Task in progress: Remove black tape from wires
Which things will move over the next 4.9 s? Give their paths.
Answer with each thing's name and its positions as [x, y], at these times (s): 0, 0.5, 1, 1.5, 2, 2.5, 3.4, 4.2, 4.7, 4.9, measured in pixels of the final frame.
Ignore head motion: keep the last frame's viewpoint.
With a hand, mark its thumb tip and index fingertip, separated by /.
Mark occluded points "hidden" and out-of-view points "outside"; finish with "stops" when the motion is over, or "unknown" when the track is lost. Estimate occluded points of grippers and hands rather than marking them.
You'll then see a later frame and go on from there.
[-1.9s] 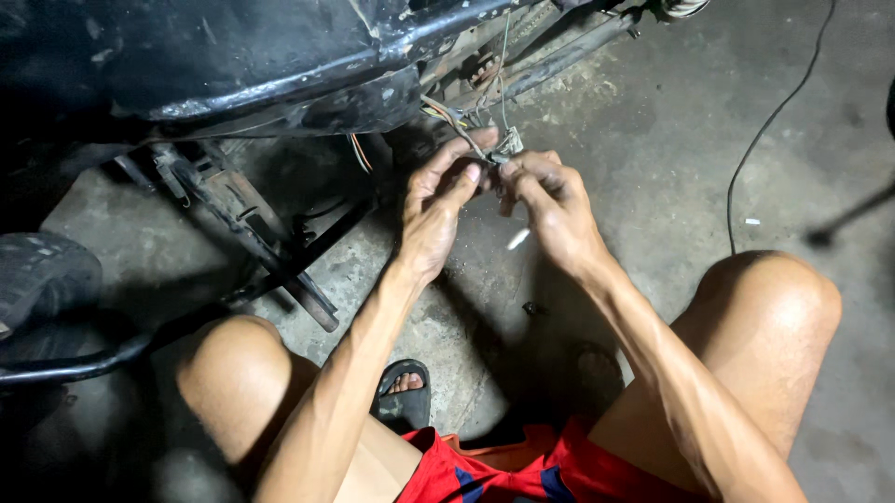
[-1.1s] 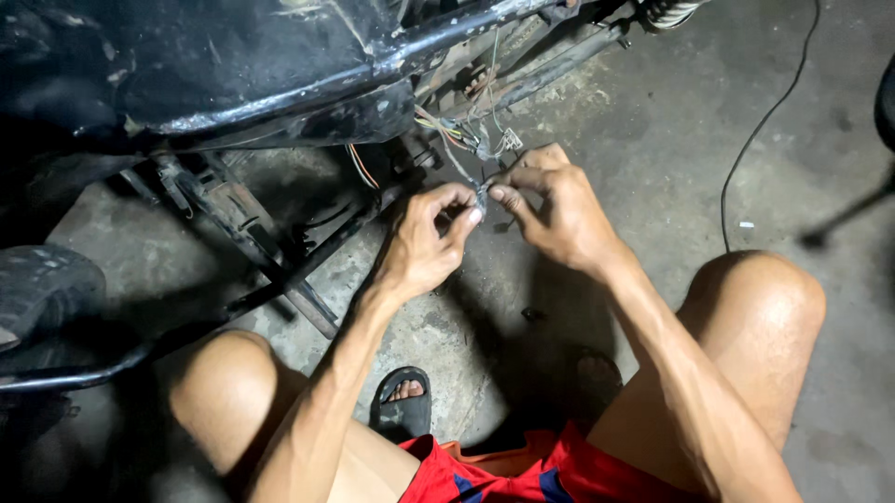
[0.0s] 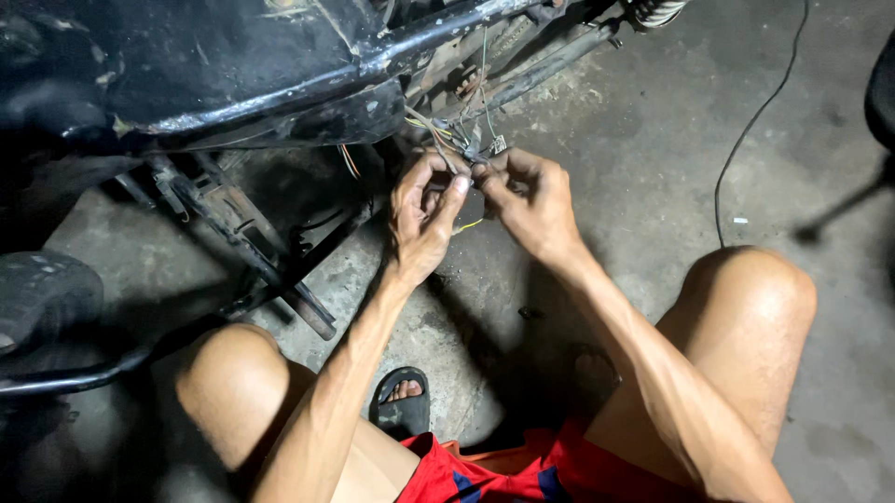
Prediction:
wire bundle with white connectors: [468, 172] [483, 180] [477, 193] [478, 177] [478, 185] [474, 190] [489, 175] [487, 184] [482, 191] [488, 179]
crumpled strip of black tape: [471, 175] [483, 183] [480, 200] [481, 177] [476, 194] [479, 191] [499, 160] [487, 188] [485, 228] [499, 180]
left hand: [461, 176]/[467, 172] [470, 185]/[466, 180] [494, 221]/[490, 228] [470, 187]/[478, 174] [476, 213]/[469, 191] [490, 207]/[480, 179] [481, 182]/[485, 148] [483, 200]/[477, 195] [491, 207]/[492, 215] [451, 173]/[467, 175]
right hand: [478, 176]/[481, 182] [490, 179]/[490, 193] [483, 214]/[486, 192] [491, 177]/[488, 187] [488, 201]/[489, 186] [490, 204]/[488, 199] [488, 173]/[495, 170] [494, 202]/[500, 201] [490, 213]/[503, 208] [499, 189]/[503, 217]

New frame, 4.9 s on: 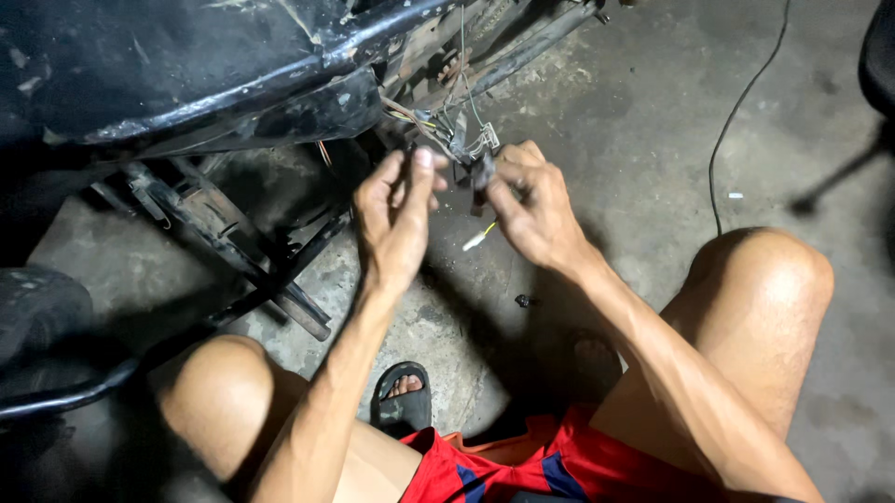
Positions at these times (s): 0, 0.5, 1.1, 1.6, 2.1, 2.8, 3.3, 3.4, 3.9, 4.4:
wire bundle with white connectors: [473, 170] [466, 173] [464, 180] [461, 176] [469, 165] [460, 170] [452, 189] [445, 193] [469, 162] [469, 167]
crumpled strip of black tape: [484, 170] [468, 172] [462, 188] [461, 196] [488, 131] [476, 170] [448, 198] [443, 203] [525, 395] [484, 249]
left hand: [432, 166]/[450, 167] [464, 173]/[470, 140] [459, 200]/[462, 209] [463, 216]/[457, 231] [439, 164]/[448, 157] [480, 186]/[447, 159] [440, 211]/[441, 205] [441, 225]/[441, 219] [490, 349]/[497, 346] [455, 250]/[466, 240]
right hand: [485, 180]/[490, 209] [466, 168]/[472, 193] [482, 186]/[490, 195] [475, 188]/[483, 172] [475, 145]/[478, 154] [481, 169]/[457, 158] [458, 187]/[464, 142] [451, 192]/[456, 156] [477, 163]/[477, 157] [476, 187]/[468, 170]

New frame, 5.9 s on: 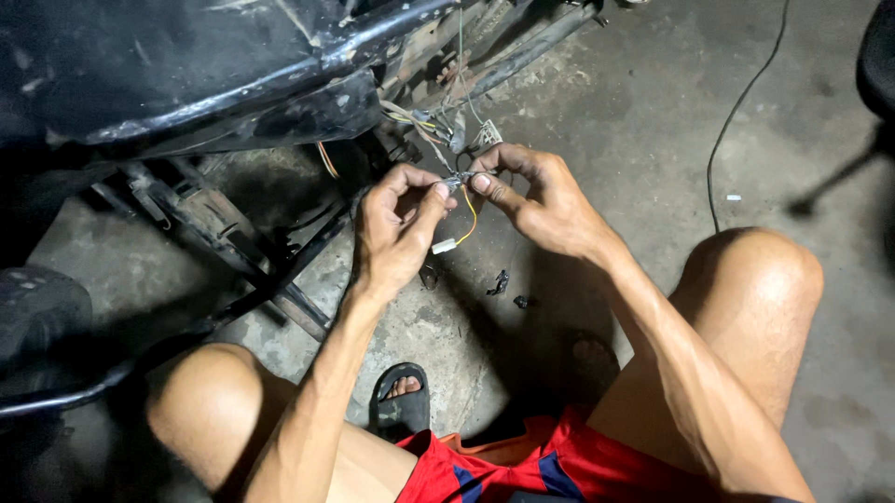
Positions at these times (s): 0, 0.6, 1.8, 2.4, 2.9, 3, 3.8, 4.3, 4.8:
left hand: [442, 188]/[445, 191] [461, 200]/[452, 194] [463, 195]/[439, 169] [454, 199]/[444, 178] [459, 190]/[458, 191] [455, 191]/[455, 191] [462, 205]/[462, 203] [469, 199]/[467, 188] [457, 205]/[457, 205]
right hand: [472, 179]/[471, 181] [469, 204]/[471, 188] [472, 184]/[465, 196] [467, 197]/[473, 196] [472, 207]/[474, 203] [474, 201]/[474, 199] [469, 205]/[477, 190] [483, 191]/[479, 199] [472, 204]/[472, 208]

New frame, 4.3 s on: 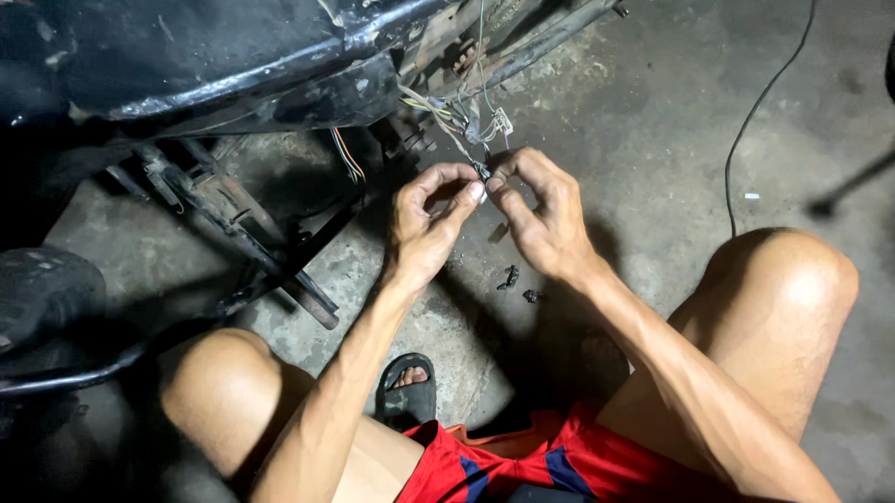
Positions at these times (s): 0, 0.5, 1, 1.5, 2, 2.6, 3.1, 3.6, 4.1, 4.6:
wire bundle with white connectors: [481, 170] [468, 178] [468, 173] [472, 168] [459, 175] [457, 158] [462, 171] [484, 139] [474, 165] [470, 167]
small scrap of black tape: [481, 170] [468, 179] [466, 175] [469, 171] [453, 180] [455, 175] [457, 171] [476, 250] [498, 257] [498, 257]
left hand: [483, 189]/[481, 178] [470, 195]/[470, 196] [465, 187]/[467, 181] [480, 194]/[460, 180] [446, 197]/[444, 186] [441, 134]/[452, 141] [450, 174]/[460, 158] [473, 250]/[481, 248] [449, 166]/[461, 154] [456, 153]/[460, 158]
right hand: [498, 181]/[493, 189] [486, 195]/[486, 199] [480, 202]/[484, 203] [490, 201]/[488, 205] [469, 182]/[468, 169] [462, 197]/[459, 194] [472, 184]/[475, 182] [492, 146]/[495, 150] [488, 171]/[470, 166] [497, 160]/[491, 136]

